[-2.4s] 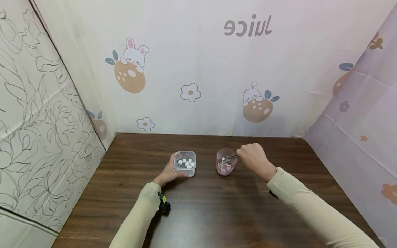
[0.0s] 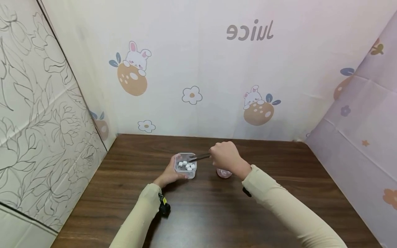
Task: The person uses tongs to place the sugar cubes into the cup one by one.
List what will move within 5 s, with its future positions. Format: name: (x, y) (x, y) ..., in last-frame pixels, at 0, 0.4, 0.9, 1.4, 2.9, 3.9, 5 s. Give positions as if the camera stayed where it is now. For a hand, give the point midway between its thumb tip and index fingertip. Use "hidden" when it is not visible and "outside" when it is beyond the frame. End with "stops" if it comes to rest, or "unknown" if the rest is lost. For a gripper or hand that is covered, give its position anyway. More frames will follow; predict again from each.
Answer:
metal tongs: (200, 158) (194, 160) (190, 162) (188, 163) (187, 162) (194, 156) (224, 149)
white sugar cube: (185, 163) (185, 163) (185, 163) (185, 163) (185, 163) (187, 159) (212, 150)
right hand: (221, 159) (215, 161) (209, 158) (205, 160) (203, 158) (216, 155) (249, 153)

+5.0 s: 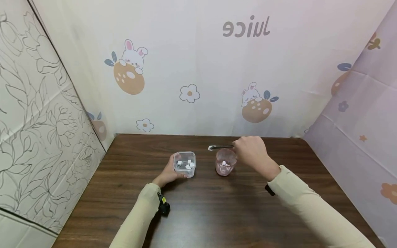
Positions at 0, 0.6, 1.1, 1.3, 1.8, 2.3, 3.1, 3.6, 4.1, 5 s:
metal tongs: (221, 147) (234, 155) (231, 159) (229, 160) (228, 159) (231, 153) (214, 147) (197, 152) (190, 158) (186, 161)
white sugar cube: (210, 148) (223, 155) (222, 161) stops
right hand: (247, 151) (258, 160) (256, 164) (254, 163) (253, 163) (256, 160) (241, 151) (219, 160) (211, 163) (204, 162)

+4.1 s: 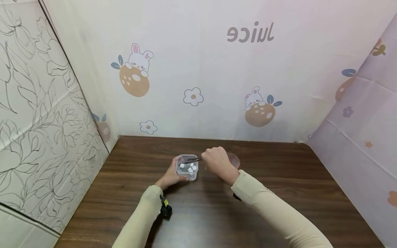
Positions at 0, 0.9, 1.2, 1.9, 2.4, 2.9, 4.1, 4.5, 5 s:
metal tongs: (193, 161) (189, 164) (188, 165) (190, 163) (197, 161) (207, 158) (236, 153) (241, 160) (239, 162)
white sugar cube: (182, 165) (182, 165) (181, 165) (183, 164) (188, 162) (195, 158) (224, 151) (229, 159) (230, 162)
right hand: (214, 166) (207, 164) (207, 164) (209, 162) (218, 166) (230, 159) (260, 159) (265, 164) (261, 165)

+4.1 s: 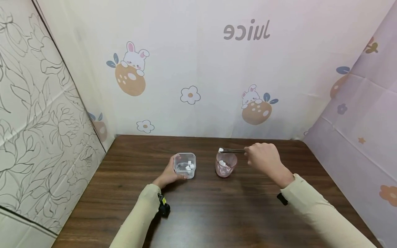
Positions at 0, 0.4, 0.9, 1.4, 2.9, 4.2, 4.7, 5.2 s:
metal tongs: (233, 151) (238, 158) (236, 160) (232, 163) (207, 154) (189, 164) stops
white sugar cube: (221, 149) (227, 157) (227, 160) (226, 163) hidden hidden hidden hidden
right hand: (257, 156) (262, 162) (258, 162) (251, 156) (230, 153) (204, 157) stops

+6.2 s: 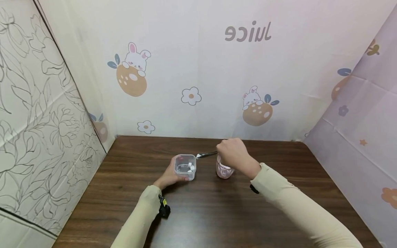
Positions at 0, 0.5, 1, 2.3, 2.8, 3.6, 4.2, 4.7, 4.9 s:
metal tongs: (208, 154) (227, 151) (237, 153) (234, 159) (229, 154) (197, 160) (193, 168) stops
white sugar cube: (198, 156) (216, 152) (227, 154) (227, 163) stops
right hand: (232, 154) (251, 153) (260, 158) (257, 161) (255, 155) (219, 156) (208, 160) (203, 162) (203, 162)

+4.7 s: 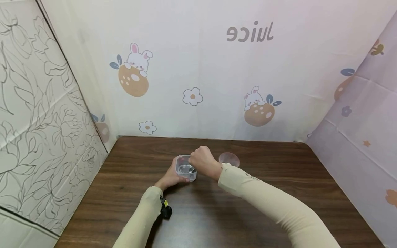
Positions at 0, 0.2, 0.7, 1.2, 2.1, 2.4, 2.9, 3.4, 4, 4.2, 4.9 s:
metal tongs: (193, 169) (193, 170) (193, 169) (194, 166) (213, 156) (221, 155) (238, 157) (236, 164) (233, 166) (234, 164) (233, 156)
white sugar cube: (190, 171) (190, 171) (190, 170) (189, 168) (202, 158) (209, 157) (226, 157) (225, 165) (225, 167) stops
right hand: (205, 162) (205, 163) (206, 163) (212, 160) (235, 156) (242, 156) (257, 158) (256, 165) (253, 167) (253, 166) (256, 158)

